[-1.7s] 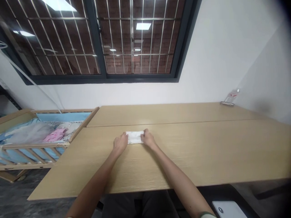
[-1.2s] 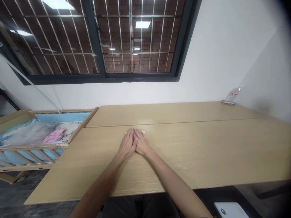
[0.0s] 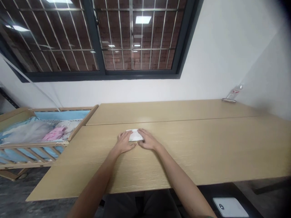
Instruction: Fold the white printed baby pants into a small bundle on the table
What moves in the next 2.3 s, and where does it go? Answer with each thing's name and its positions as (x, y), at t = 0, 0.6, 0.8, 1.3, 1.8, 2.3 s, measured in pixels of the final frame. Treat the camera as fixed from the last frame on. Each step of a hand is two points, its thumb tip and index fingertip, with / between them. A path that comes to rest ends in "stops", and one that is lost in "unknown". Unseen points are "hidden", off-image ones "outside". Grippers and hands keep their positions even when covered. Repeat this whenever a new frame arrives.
white printed baby pants: (135, 136) (136, 137) (137, 141) (136, 140) (135, 137) (134, 143)
left hand: (135, 143)/(134, 132) (130, 135)/(128, 130) (132, 140)/(131, 135) (133, 143)/(132, 139) (144, 155)/(138, 145) (142, 155)/(138, 147)
right hand: (140, 142)/(137, 131) (143, 131)/(144, 126) (141, 131)/(145, 129) (141, 133)/(141, 130) (132, 144)/(126, 137) (133, 140)/(129, 134)

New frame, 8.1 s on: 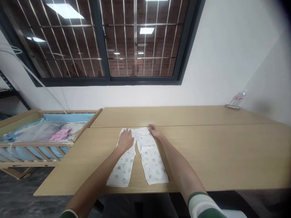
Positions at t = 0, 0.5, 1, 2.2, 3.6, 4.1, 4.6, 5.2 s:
white printed baby pants: (140, 149) (136, 149) (131, 152) (121, 158) (129, 155) (131, 153) (135, 161) (137, 146)
left hand: (135, 137)/(132, 133) (170, 182)/(165, 180) unknown
right hand: (149, 128)/(148, 126) (146, 128)/(146, 128) (143, 125)/(144, 124) (116, 132)/(115, 130) (128, 135)/(126, 130) (134, 151)/(131, 151) (146, 193)/(138, 190) (143, 137)/(142, 138)

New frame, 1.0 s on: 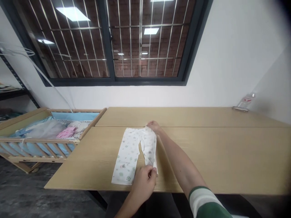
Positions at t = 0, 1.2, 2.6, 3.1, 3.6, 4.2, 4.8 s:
white printed baby pants: (135, 151) (126, 157) (133, 155) (136, 152) (140, 160) (141, 146) (142, 142)
right hand: (147, 125)/(149, 124) (121, 132)/(120, 129) (132, 135)/(130, 130) (139, 150)/(136, 151) (150, 192)/(143, 189) (148, 137)/(146, 138) (147, 129)/(145, 129)

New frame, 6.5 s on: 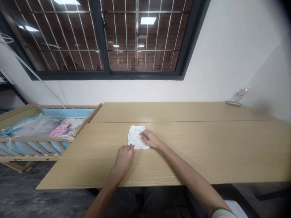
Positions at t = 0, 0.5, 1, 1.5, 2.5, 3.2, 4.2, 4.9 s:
left hand: (133, 151)/(134, 148) (131, 146)/(133, 147) (130, 134)/(131, 135) (132, 133)/(130, 129) (139, 142)/(135, 131) (133, 136)/(135, 133) (129, 137)/(129, 136) (143, 152)/(138, 143)
right hand: (142, 136)/(139, 134) (148, 150)/(142, 145) (146, 133)/(145, 133) (147, 131)/(148, 125) (141, 138)/(145, 127) (144, 137)/(143, 129) (139, 130)/(139, 127) (129, 143)/(123, 138)

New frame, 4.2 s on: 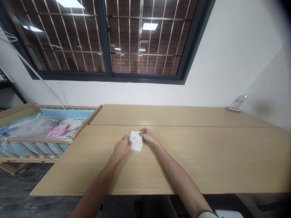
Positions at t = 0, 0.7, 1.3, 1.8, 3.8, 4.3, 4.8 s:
white printed baby pants: (136, 140) (135, 138) (135, 141) (136, 140) outside outside outside
left hand: (129, 141)/(129, 139) (144, 156)/(138, 147) (143, 154)/(138, 145) (134, 143)/(129, 141) unknown
right hand: (139, 133)/(140, 130) (129, 147)/(123, 142) (134, 136)/(131, 131) (139, 132)/(140, 126) outside outside (130, 191)/(123, 185)

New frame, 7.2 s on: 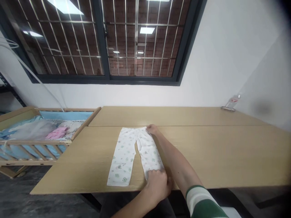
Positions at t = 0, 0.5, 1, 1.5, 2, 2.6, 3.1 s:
white printed baby pants: (135, 150) (130, 153) (123, 157) (123, 157) (122, 151) (122, 157) (122, 156)
left hand: (169, 179)/(164, 178) (147, 168)/(144, 181) (115, 174)/(110, 189) (107, 179)/(105, 189) (121, 193)/(120, 179) stops
right hand: (146, 130)/(147, 129) (137, 122)/(138, 120) (123, 126)/(124, 124) (120, 128)/(121, 128) (109, 171)/(101, 160) (119, 143)/(117, 135) (122, 133)/(120, 128)

